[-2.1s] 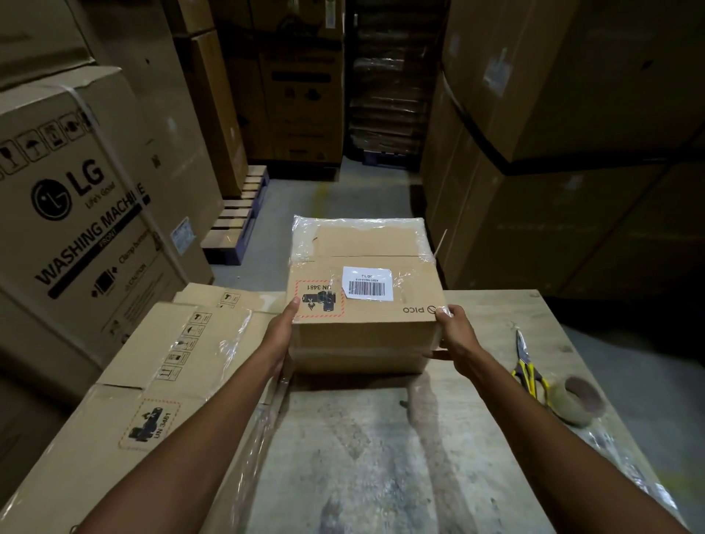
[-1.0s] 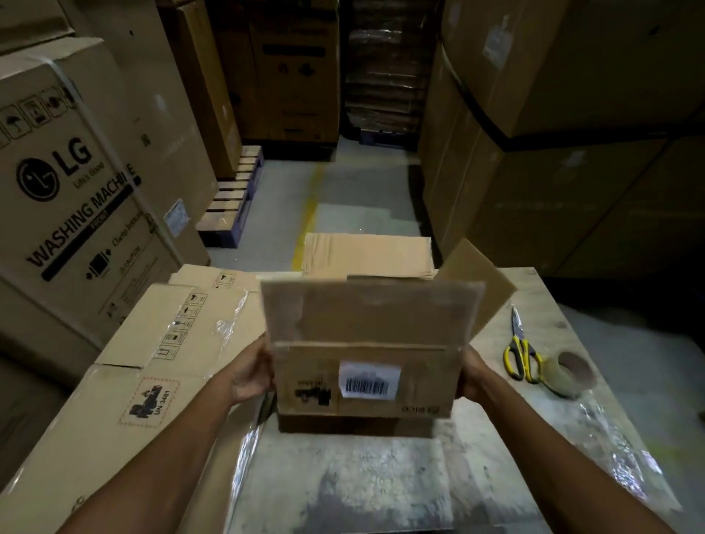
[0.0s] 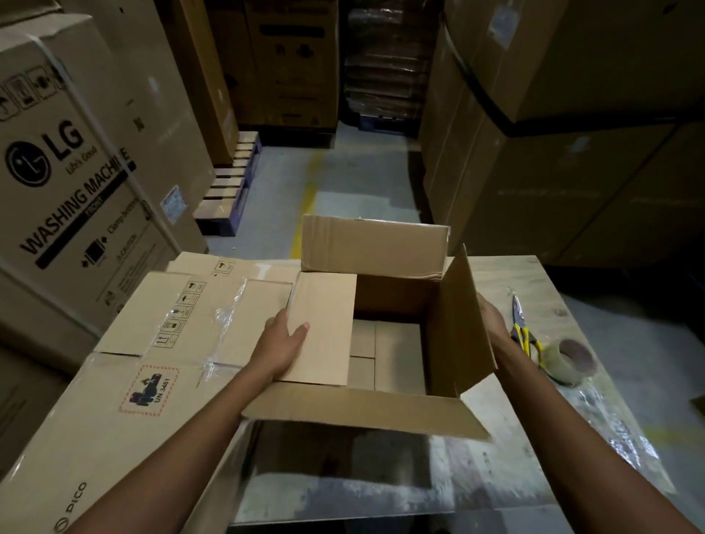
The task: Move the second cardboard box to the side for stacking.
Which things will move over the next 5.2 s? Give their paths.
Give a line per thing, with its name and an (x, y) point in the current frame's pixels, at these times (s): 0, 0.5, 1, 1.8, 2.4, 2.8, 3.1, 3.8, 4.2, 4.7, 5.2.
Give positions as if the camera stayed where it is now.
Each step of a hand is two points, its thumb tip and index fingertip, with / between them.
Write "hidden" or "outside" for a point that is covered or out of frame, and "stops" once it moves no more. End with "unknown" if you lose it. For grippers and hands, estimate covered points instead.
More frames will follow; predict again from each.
small cardboard box with barcode label: (374, 336) (372, 339) (368, 339) (369, 325) (369, 323) (370, 320) (370, 323) (373, 339) (373, 343) (280, 329) hidden
left hand: (306, 323)/(291, 313) (337, 343)/(326, 305) (336, 354)/(324, 331) (283, 277)/(306, 304) (328, 311)/(314, 279) (347, 240)/(333, 200) (353, 236)/(337, 234) (337, 310)/(310, 291) (321, 328)/(295, 306) (183, 355)/(81, 348) unknown
right hand: (466, 291)/(452, 301) (391, 304)/(423, 295) (371, 350)/(376, 334) (371, 329)/(382, 339) (374, 333)/(384, 327) (374, 332)/(387, 335) (375, 331)/(387, 329) (417, 323)/(449, 318) (434, 323)/(450, 323) (359, 284)/(378, 265) outside

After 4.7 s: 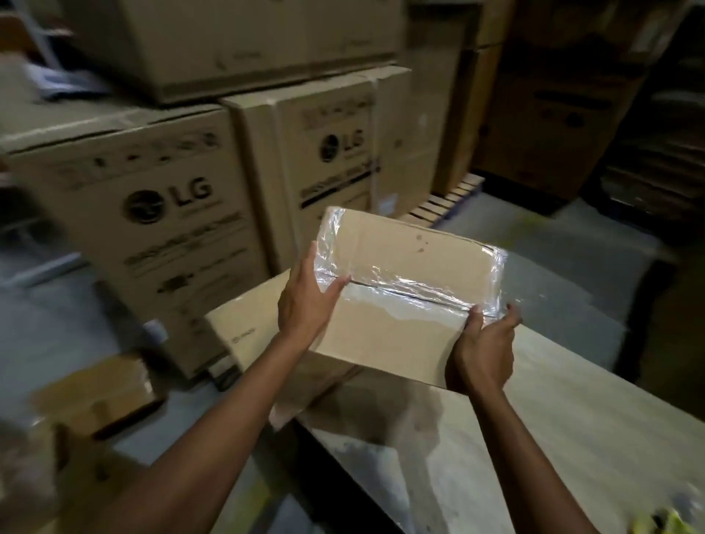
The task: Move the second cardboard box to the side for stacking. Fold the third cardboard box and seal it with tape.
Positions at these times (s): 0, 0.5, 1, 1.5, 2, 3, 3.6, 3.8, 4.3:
small cardboard box with barcode label: (405, 299) (26, 346) outside outside outside hidden hidden hidden hidden
brown PICO cardboard box: (264, 325) (264, 325) (264, 325) (264, 325) (264, 325) (264, 325) (299, 303) (296, 301) (269, 251)
left hand: (346, 275)/(309, 241) outside outside outside outside (288, 270)/(309, 286) (340, 309)/(340, 315) (339, 311)/(338, 315) (362, 263)/(380, 261)
right hand: (482, 307)/(510, 306) (117, 306)/(138, 271) outside outside outside (372, 349)/(373, 341) (357, 347)/(363, 347) (346, 340)/(349, 341) (368, 271)/(361, 269)

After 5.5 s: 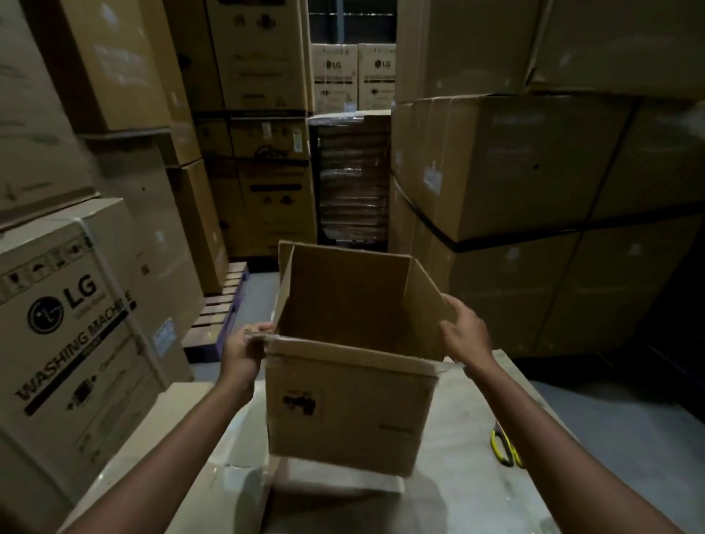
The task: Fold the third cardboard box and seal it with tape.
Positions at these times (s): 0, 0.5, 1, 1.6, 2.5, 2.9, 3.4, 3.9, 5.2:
brown PICO cardboard box: (352, 363) (351, 398) (356, 406) (354, 391) (369, 391) (368, 382) (362, 381) (360, 375) (369, 387)
left hand: (261, 332)/(275, 332) (315, 356)/(294, 357) (317, 412)/(318, 350) (332, 397)/(323, 357) (324, 358)/(324, 349) (326, 360)/(323, 355) (280, 329)/(306, 345) (324, 358)/(316, 336) (337, 353)/(318, 335)
right hand: (443, 320)/(443, 291) (435, 364)/(425, 332) (421, 377)/(419, 346) (374, 386)/(379, 350) (395, 365)/(397, 351) (449, 383)/(433, 375) (462, 346)/(444, 356) (401, 358)/(398, 335) (378, 344)/(388, 343)

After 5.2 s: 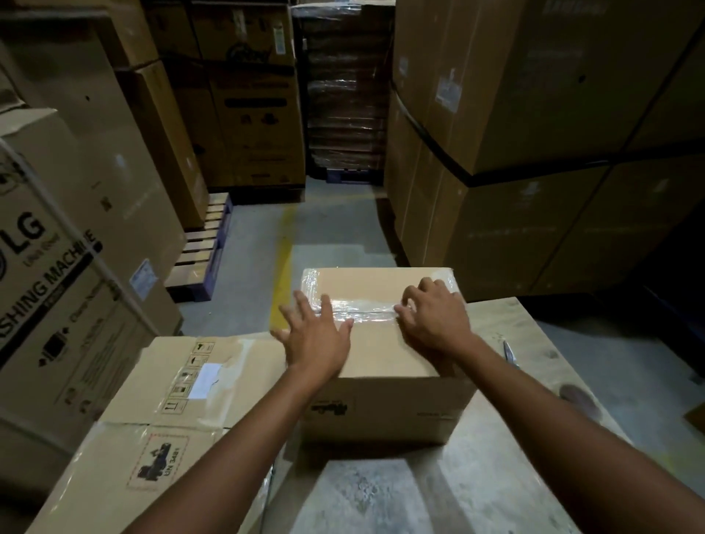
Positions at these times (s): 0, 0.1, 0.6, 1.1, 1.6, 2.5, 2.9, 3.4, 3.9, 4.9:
brown PICO cardboard box: (380, 347) (382, 352) (393, 408) (389, 399) (386, 395) (378, 391) (380, 394) (393, 403) stops
roll of clear packing tape: (578, 401) (578, 401) (578, 401) (578, 401) (578, 401) (567, 392) (508, 347) (436, 367) (404, 348) (383, 316)
left hand: (347, 317)/(323, 293) (349, 324)/(318, 302) (375, 352)/(365, 333) (393, 359)/(370, 333) (406, 353)/(387, 337) (426, 357)/(407, 350) (426, 366)/(406, 347) (389, 346)/(388, 337) (381, 340)/(386, 342) (363, 301)/(367, 305)
right hand: (396, 305)/(407, 302) (409, 311)/(419, 299) (421, 418)/(428, 396) (416, 410)/(422, 387) (425, 395)/(433, 369) (553, 407)/(555, 399) (485, 333)/(493, 350) (419, 377)/(411, 344) (393, 353)/(395, 356) (364, 333)/(393, 312)

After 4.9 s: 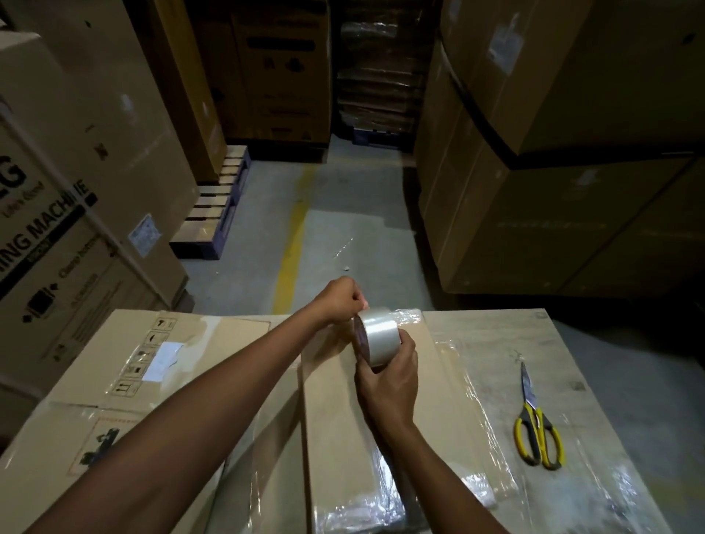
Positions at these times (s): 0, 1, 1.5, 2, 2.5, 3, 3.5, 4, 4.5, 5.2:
brown PICO cardboard box: (380, 424) (380, 412) (380, 427) (382, 441) (384, 444) (384, 441) (379, 438) (384, 444) (385, 449) (388, 456)
roll of clear packing tape: (377, 336) (369, 325) (372, 325) (376, 368) (378, 383) (385, 420) (391, 422) (413, 522) outside outside
left hand: (361, 304)/(364, 311) (347, 323)/(344, 323) (347, 325)/(357, 327) (344, 336)/(363, 325) (352, 344)/(374, 325) (347, 353)/(375, 327) (355, 369)/(381, 341) (354, 367)/(380, 344) (358, 370)/(381, 345) (404, 399)/(373, 359)
right hand: (353, 351)/(392, 328) (355, 344)/(385, 310) (353, 347)/(384, 317) (356, 378)/(398, 346) (355, 401)/(403, 365) (359, 443)/(408, 395) (369, 451)/(417, 408) (393, 524)/(448, 478) outside/(441, 533) outside/(432, 531)

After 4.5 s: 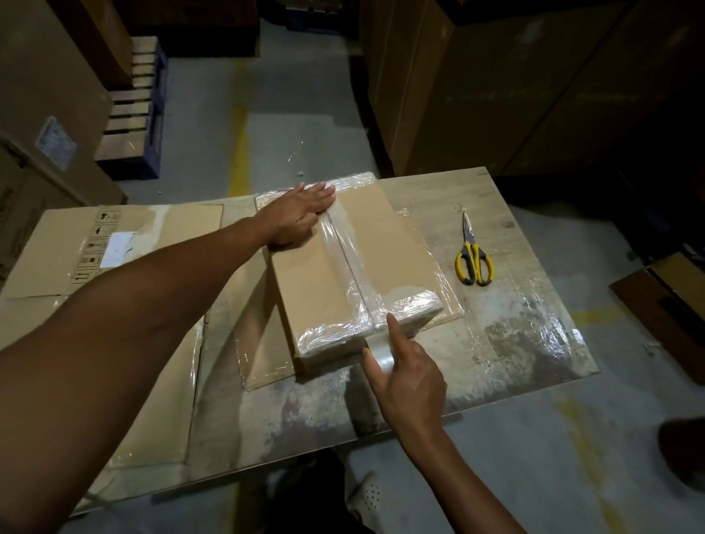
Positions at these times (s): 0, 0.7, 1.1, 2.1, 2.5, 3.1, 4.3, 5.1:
brown PICO cardboard box: (344, 273) (345, 272) (341, 275) (329, 265) stops
roll of clear packing tape: (381, 352) (377, 356) (378, 358) (353, 365) (353, 365) (353, 365) (347, 370) (351, 383)
yellow-handled scissors: (471, 251) (471, 251) (471, 251) (471, 251) (474, 250) (450, 249) (314, 295) (399, 293)
left hand: (313, 215)/(332, 195) (357, 232)/(326, 205) (389, 288)/(349, 253) (409, 257)/(396, 224) (413, 236)/(394, 202) (390, 225)/(383, 223) (355, 358)/(328, 353) (351, 358)/(360, 360)
right hand: (364, 349)/(391, 309) (366, 352)/(386, 317) (386, 352)/(384, 321) (416, 293)/(413, 301) (466, 274)/(458, 273) (456, 267)/(467, 271) (350, 317)/(357, 298) (452, 309)/(459, 319)

